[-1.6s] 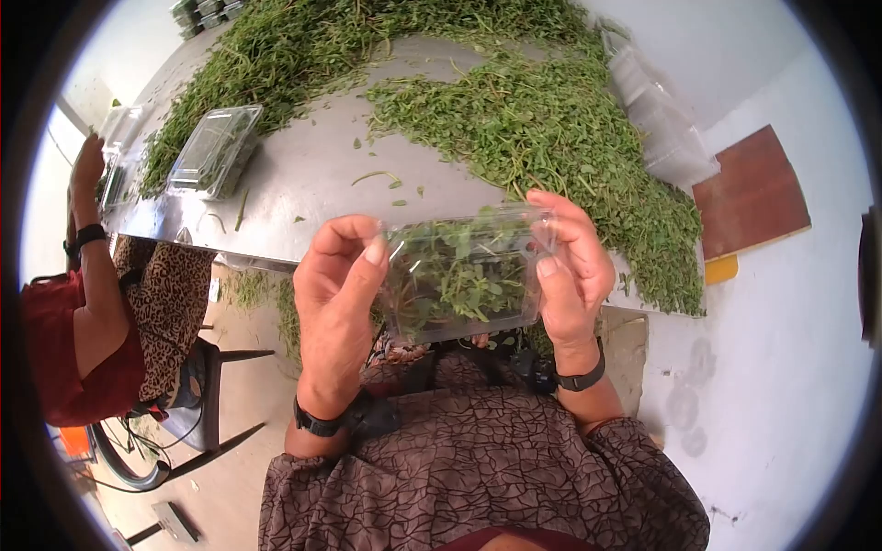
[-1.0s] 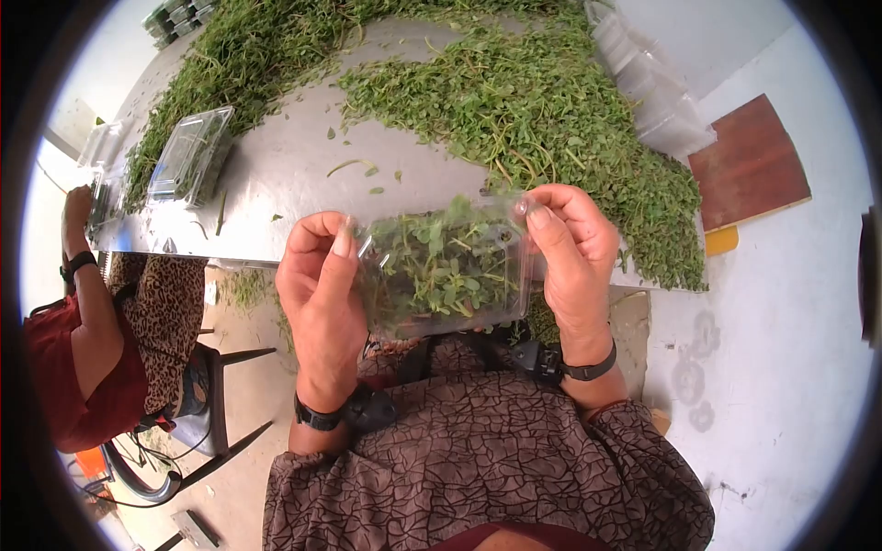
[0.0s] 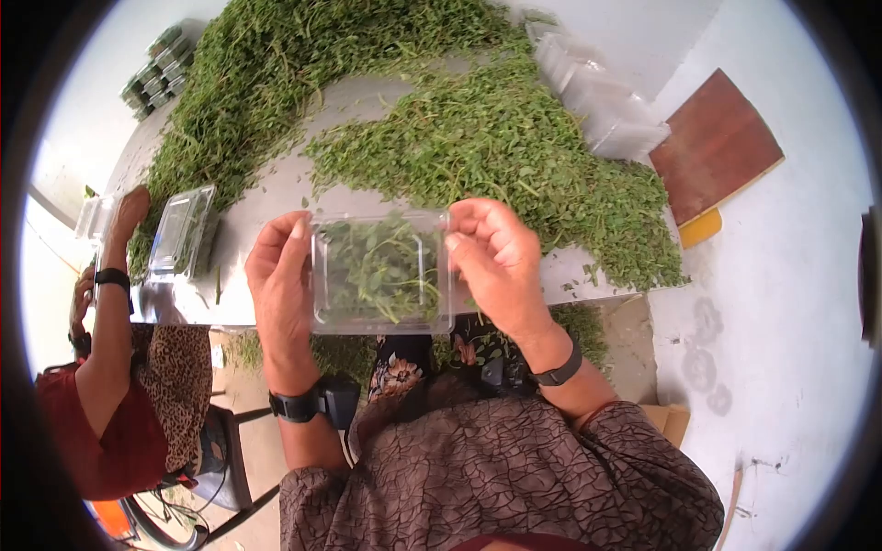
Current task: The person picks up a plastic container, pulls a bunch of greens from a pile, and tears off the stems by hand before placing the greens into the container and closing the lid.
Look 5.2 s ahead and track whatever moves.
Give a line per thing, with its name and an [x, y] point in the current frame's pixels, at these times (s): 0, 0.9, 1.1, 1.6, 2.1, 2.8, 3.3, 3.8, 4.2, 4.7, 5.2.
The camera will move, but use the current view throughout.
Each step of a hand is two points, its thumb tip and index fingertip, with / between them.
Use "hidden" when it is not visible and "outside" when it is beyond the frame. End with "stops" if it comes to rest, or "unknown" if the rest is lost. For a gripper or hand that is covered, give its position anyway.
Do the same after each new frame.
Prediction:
clear plastic clamshell container: [382, 271] [376, 273] [372, 261] [360, 260] [339, 265] [341, 268] [345, 265] [330, 235] [329, 244] stops
small bunch of leafy greens: hidden hidden hidden hidden hidden [505, 181] [486, 213] [507, 176] [514, 186] [465, 221] [456, 251]
left hand: [299, 224]/[307, 215] [278, 246]/[285, 234] [273, 248]/[285, 235] [310, 330]/[295, 296] [275, 277]/[261, 254] [263, 327]/[266, 315] [233, 349]/[285, 325] [201, 292]/[222, 275] [186, 340]/[183, 313] [482, 251]/[463, 205] [464, 263]/[455, 240]
right hand: [450, 238]/[452, 209] [439, 244]/[443, 213] [439, 243]/[441, 223] [437, 275]/[427, 263] [471, 232]/[473, 189] [514, 187]/[508, 173] [494, 220]/[510, 211] [513, 182]/[505, 170] [515, 183]/[507, 171] [470, 225]/[458, 212] [474, 252]/[456, 235]

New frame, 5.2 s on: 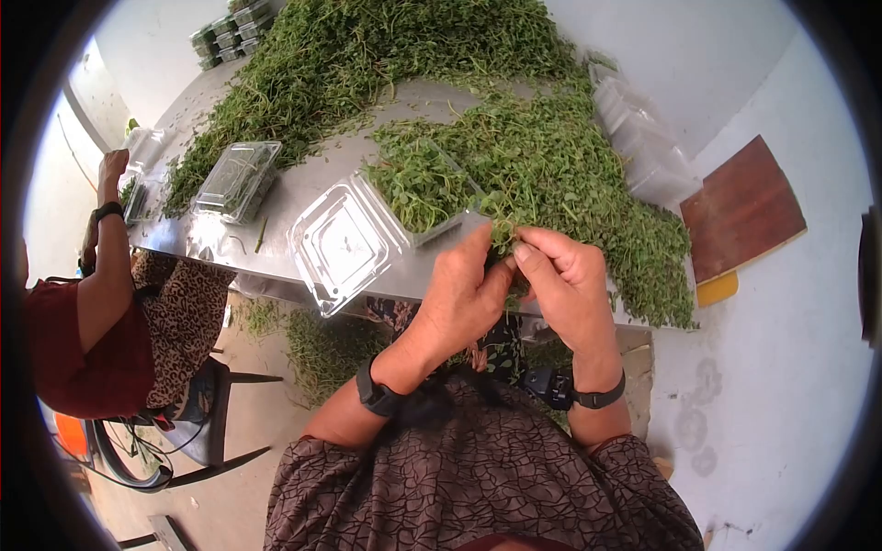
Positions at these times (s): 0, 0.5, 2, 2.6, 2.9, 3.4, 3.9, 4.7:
small bunch of leafy greens: [504, 248] [496, 262] [496, 321] [496, 342] [502, 363] [495, 329] [454, 229] [450, 193]
left hand: [507, 261]/[503, 240] [485, 266]/[493, 260] [479, 320]/[483, 308] [479, 344]/[483, 335] [491, 372]/[491, 360] [486, 338]/[492, 327] [437, 230]/[461, 215] [440, 215]/[449, 187]
right hand: [522, 250]/[508, 233] [523, 272]/[527, 221] [512, 323]/[521, 323] [512, 341]/[533, 342] [518, 368]/[540, 367] [511, 329]/[532, 338] [530, 293]/[517, 317] [526, 296]/[515, 314]

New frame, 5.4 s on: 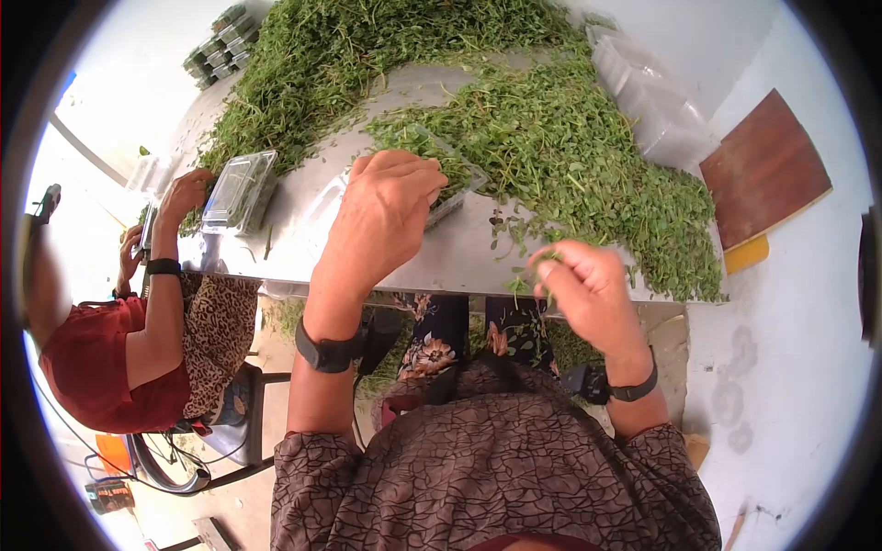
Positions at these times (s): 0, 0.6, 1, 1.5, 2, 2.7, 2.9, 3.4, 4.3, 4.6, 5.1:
clear plastic clamshell container: [411, 190] [411, 190] [411, 190] [411, 190] [411, 190] [391, 205] [391, 208] [406, 211] [420, 228] [424, 229] [429, 229]
left hand: [420, 196]/[435, 182] [450, 211]/[449, 170] [454, 212]/[453, 179] [455, 213]/[453, 182] [348, 217]/[352, 172] [279, 254]/[278, 234] [280, 254]/[281, 235] [294, 280]/[290, 245] [326, 312]/[313, 287] [331, 317]/[317, 295] [329, 318]/[318, 294]
right hand: [543, 270]/[535, 275] [493, 182]/[488, 152] [497, 179]/[483, 160] [499, 164]/[497, 168] [523, 175]/[529, 147] [466, 218]/[444, 181] [467, 222]/[444, 184] [409, 296]/[389, 273] [472, 267]/[454, 223] [496, 195]/[493, 155] [469, 188]/[471, 158]

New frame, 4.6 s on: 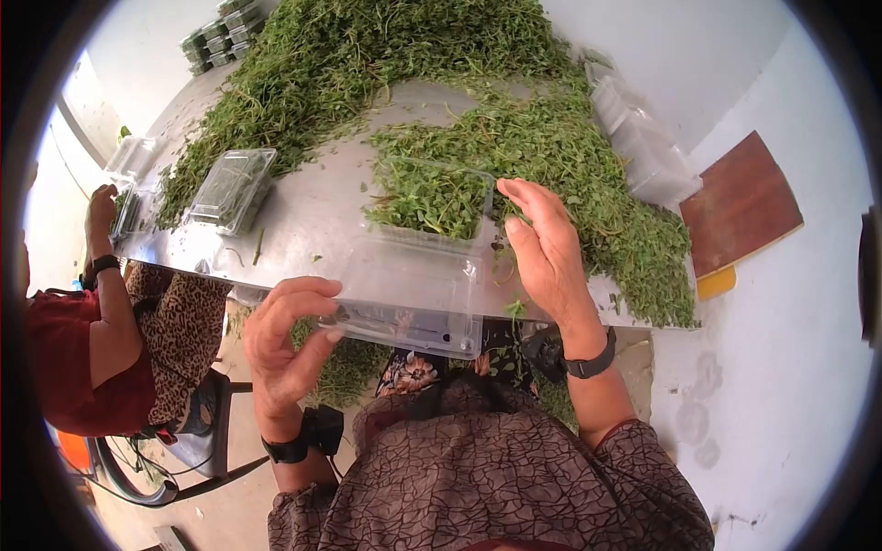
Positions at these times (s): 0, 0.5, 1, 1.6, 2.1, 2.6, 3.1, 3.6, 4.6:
clear plastic clamshell container: [423, 248] [419, 246] [411, 246] [409, 247] [410, 247] [408, 242] [393, 231] [404, 247] [422, 264]
left hand: [340, 332]/[329, 309] [337, 333]/[329, 307] [340, 337]/[332, 303] [350, 343]/[332, 303] [349, 339]/[333, 301] [352, 328]/[334, 291] [343, 265]/[340, 236] [347, 326]/[360, 282] [387, 266]/[392, 238]
right hand: [509, 222]/[508, 184] [482, 213]/[484, 184] [470, 188]/[472, 151] [461, 182]/[460, 155] [450, 191]/[448, 172] [449, 182]/[439, 150] [481, 214]/[468, 176] [484, 342]/[484, 300] [524, 350]/[510, 319]

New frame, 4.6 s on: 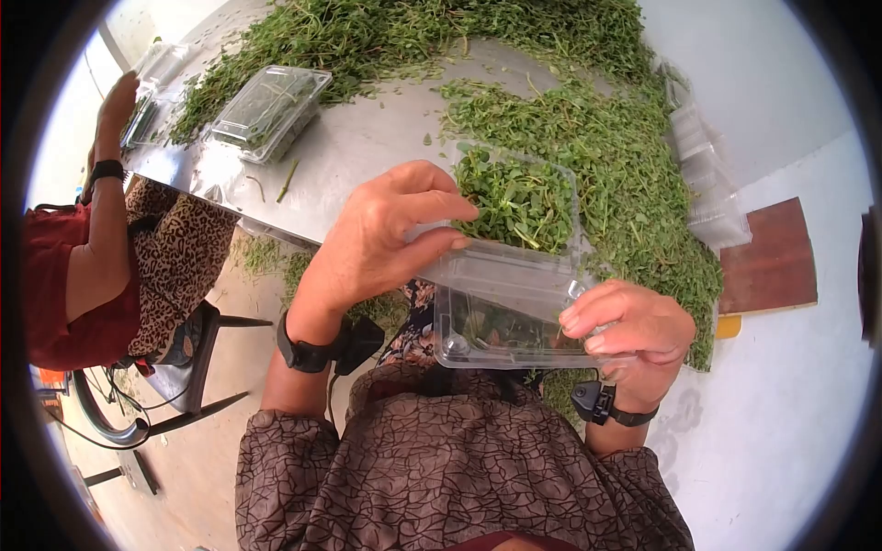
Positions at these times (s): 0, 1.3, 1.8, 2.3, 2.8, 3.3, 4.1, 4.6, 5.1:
clear plastic clamshell container: [510, 259] [516, 259] [517, 255] [518, 258] [519, 258] [525, 247] [525, 194] [517, 204] [514, 259]
left hand: [452, 243]/[468, 213] [427, 180]/[439, 173] [415, 214]/[428, 193] [451, 173]/[469, 148] [468, 184]/[470, 172] [469, 176]/[472, 166] [467, 146]/[470, 143] [468, 147]/[459, 134] [438, 222]/[441, 186]
right hand: [604, 384]/[591, 345] [606, 386]/[589, 350] [609, 387]/[590, 351] [604, 385]/[589, 352] [598, 380]/[593, 343] [612, 346]/[610, 318] [603, 151]/[579, 149] [575, 170]/[573, 179] [590, 231]/[589, 211]

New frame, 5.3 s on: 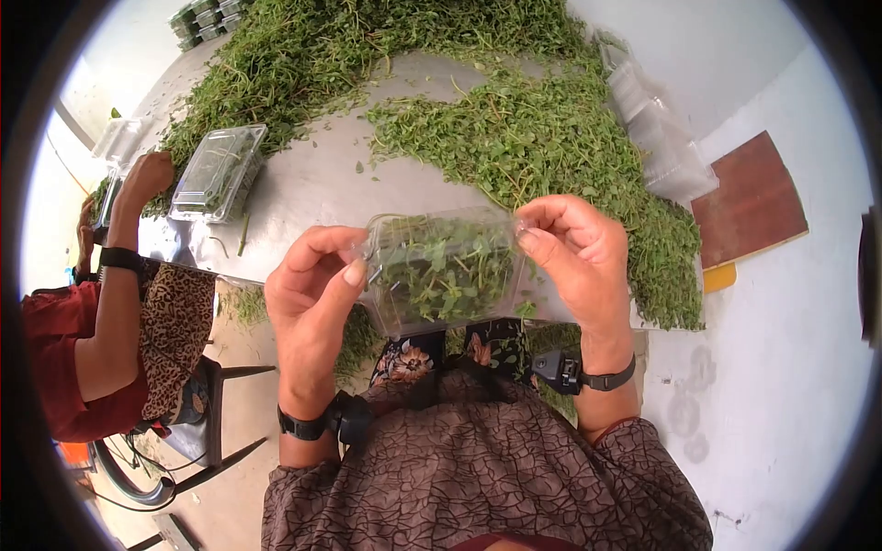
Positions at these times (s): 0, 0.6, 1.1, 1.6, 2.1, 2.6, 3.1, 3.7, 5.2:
clear plastic clamshell container: [444, 271] [449, 282] [447, 287] [445, 289] [446, 292] [441, 296] [449, 293] stops
left hand: [363, 265]/[362, 235] [366, 312]/[355, 288] [369, 329]/[350, 310] [370, 331]/[350, 316] [366, 335]/[351, 318] [372, 342]/[355, 314] [372, 337]/[350, 325] [375, 336]/[347, 330] [383, 338]/[369, 329]
right hand: [522, 236]/[520, 213] [527, 273]/[534, 244] [522, 289]/[536, 263] [521, 290]/[534, 265] [520, 293]/[535, 270] [527, 293]/[542, 270] [521, 296]/[537, 268] [523, 298]/[542, 272] [529, 295]/[548, 273]

